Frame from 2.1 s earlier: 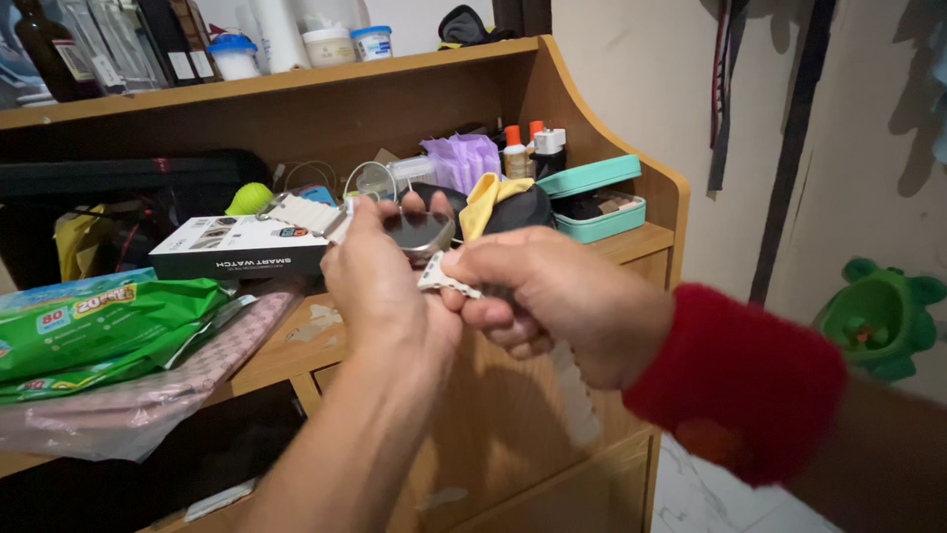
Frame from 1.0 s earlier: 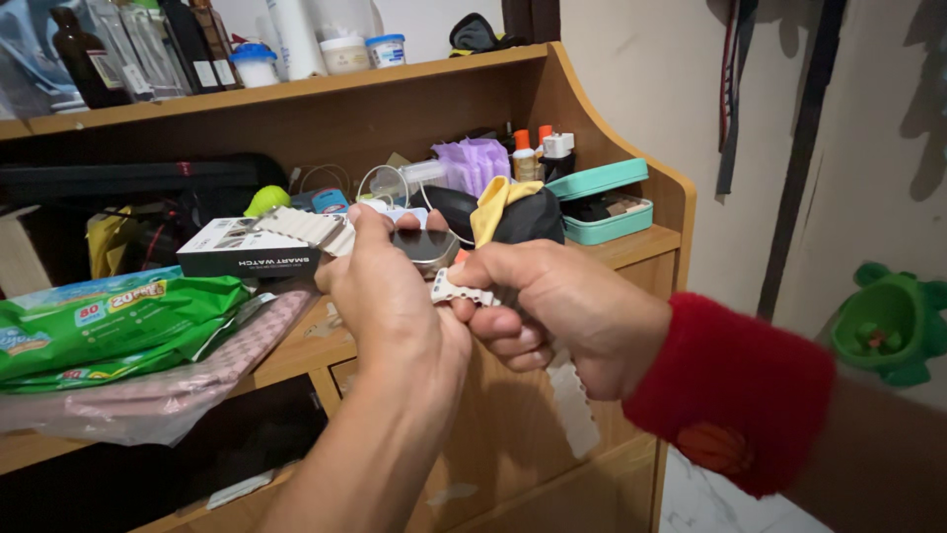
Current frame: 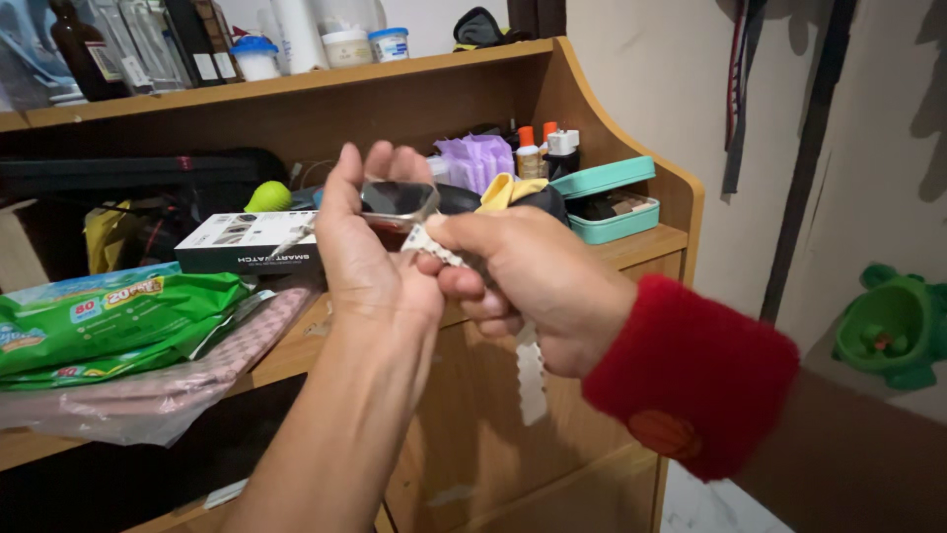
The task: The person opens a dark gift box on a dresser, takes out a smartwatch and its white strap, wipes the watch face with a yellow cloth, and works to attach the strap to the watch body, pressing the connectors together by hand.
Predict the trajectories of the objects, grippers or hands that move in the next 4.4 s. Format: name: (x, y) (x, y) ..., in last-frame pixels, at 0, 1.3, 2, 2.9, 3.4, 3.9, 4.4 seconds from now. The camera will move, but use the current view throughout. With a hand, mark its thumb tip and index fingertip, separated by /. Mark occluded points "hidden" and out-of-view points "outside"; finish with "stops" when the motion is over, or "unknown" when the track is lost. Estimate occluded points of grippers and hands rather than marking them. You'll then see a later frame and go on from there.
smartwatch with white buckle strap: (397, 203) (413, 249) (394, 258) (442, 270) (446, 268) (437, 293) (439, 286)
white ridged strap without buckle: (521, 323) (488, 385) (513, 345) (543, 369) (579, 371) (577, 387) (538, 386)
left hand: (342, 158)/(380, 159) (374, 214)/(394, 220) (356, 229)/(373, 237) (429, 203)/(447, 228) (426, 201)/(444, 225) (418, 230)/(435, 250) (427, 232)/(441, 245)
right hand: (442, 227)/(437, 267) (455, 272)/(453, 288) (435, 254)/(435, 299) (491, 266)/(477, 298) (486, 281)/(470, 306) (475, 305)/(468, 327) (476, 290)/(464, 323)

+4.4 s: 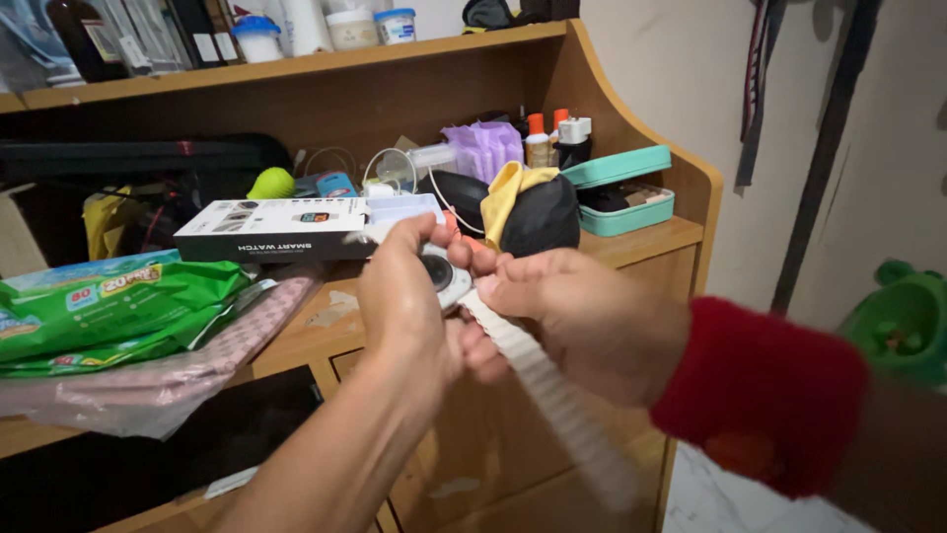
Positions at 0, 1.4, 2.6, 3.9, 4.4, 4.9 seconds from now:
smartwatch with white buckle strap: (442, 277) (436, 260) (431, 251) (426, 247) (426, 227) (430, 231)
white ridged strap without buckle: (546, 383) (560, 343) (551, 339) (547, 327) (544, 338) (537, 351)
left hand: (430, 221)/(445, 234) (359, 226)/(423, 224) (353, 198)/(422, 215) (345, 203)/(419, 213) (342, 182)/(413, 181) (347, 198)/(418, 203)
right hand: (482, 283)/(469, 317) (506, 276)/(497, 312) (470, 274)/(468, 305) (462, 277)/(462, 310) (452, 270)/(461, 268) (459, 270)/(469, 285)

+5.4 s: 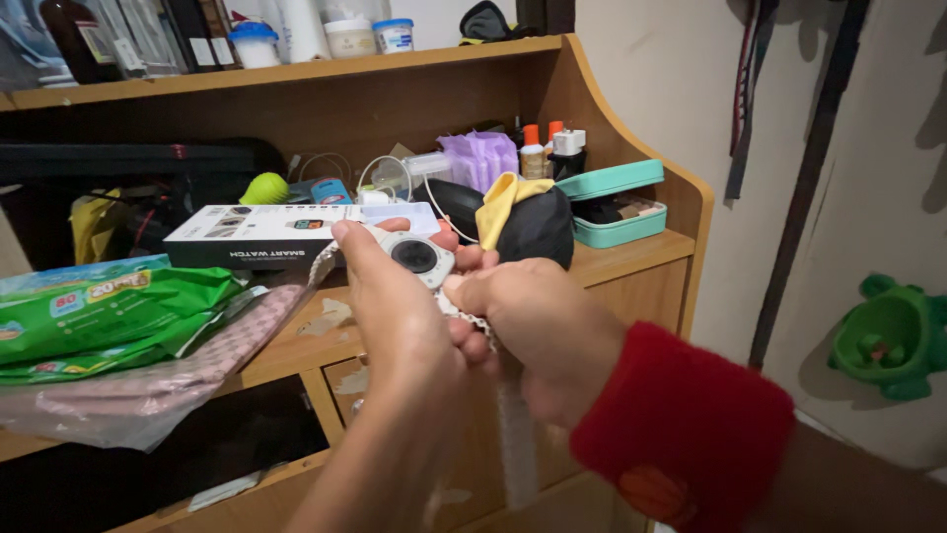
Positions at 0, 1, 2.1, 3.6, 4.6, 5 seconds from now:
smartwatch with white buckle strap: (416, 259) (393, 258) (402, 229) (469, 248) (471, 185) (489, 181)
white ridged strap without buckle: (505, 370) (484, 390) (469, 231) (491, 204) (501, 267) (506, 291)
left hand: (335, 232)/(403, 233) (306, 237)/(380, 230) (349, 205)/(402, 185) (440, 265)/(454, 249) (478, 249)/(466, 213) (396, 197)/(446, 195)
right hand: (446, 284)/(441, 279) (423, 293)/(412, 293) (455, 248)/(452, 209) (499, 225)/(469, 189) (512, 212)/(445, 170) (520, 201)/(460, 167)

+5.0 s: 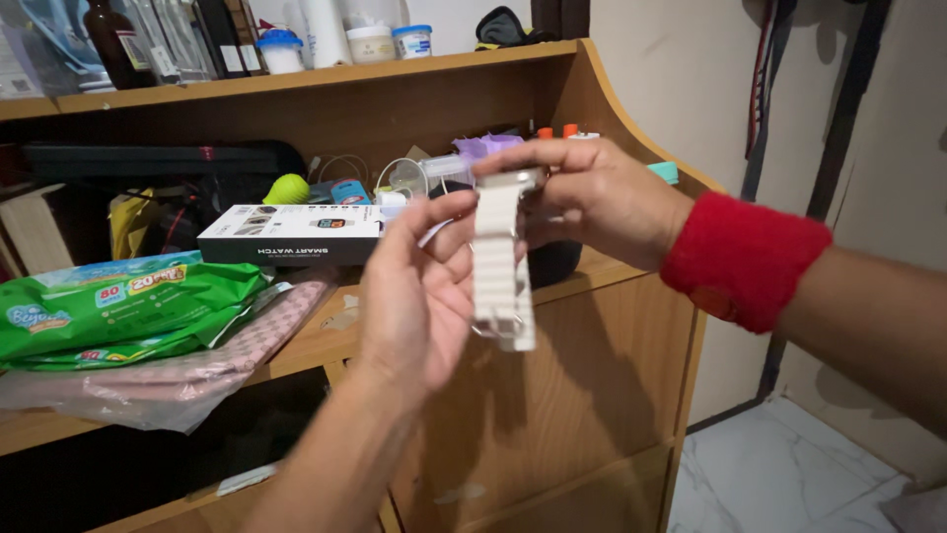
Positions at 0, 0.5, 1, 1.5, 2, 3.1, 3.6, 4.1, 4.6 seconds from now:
smartwatch with white buckle strap: (509, 182) (511, 225) (512, 231) (502, 277) (511, 295) (501, 290) (504, 303) (511, 304) (536, 323)
white ridged strap without buckle: (524, 289) (523, 297) (522, 305) (541, 243) (558, 257) (623, 296) (545, 277) (545, 282) hidden
left hand: (421, 197)/(468, 196) (490, 270)/(454, 240) (485, 272)/(460, 222) (464, 244)/(499, 249) (514, 287)/(519, 282) (565, 314)/(528, 266) (555, 331)/(520, 275) (562, 334)/(523, 280) (578, 357)/(520, 297)
right hand: (538, 202)/(481, 169) (514, 239)/(475, 201) (514, 248)/(478, 183) (555, 262)/(500, 228) (550, 281)/(502, 271) (547, 241)/(560, 260) (535, 263)/(542, 288) (533, 267)/(549, 286) (546, 272)/(561, 301)

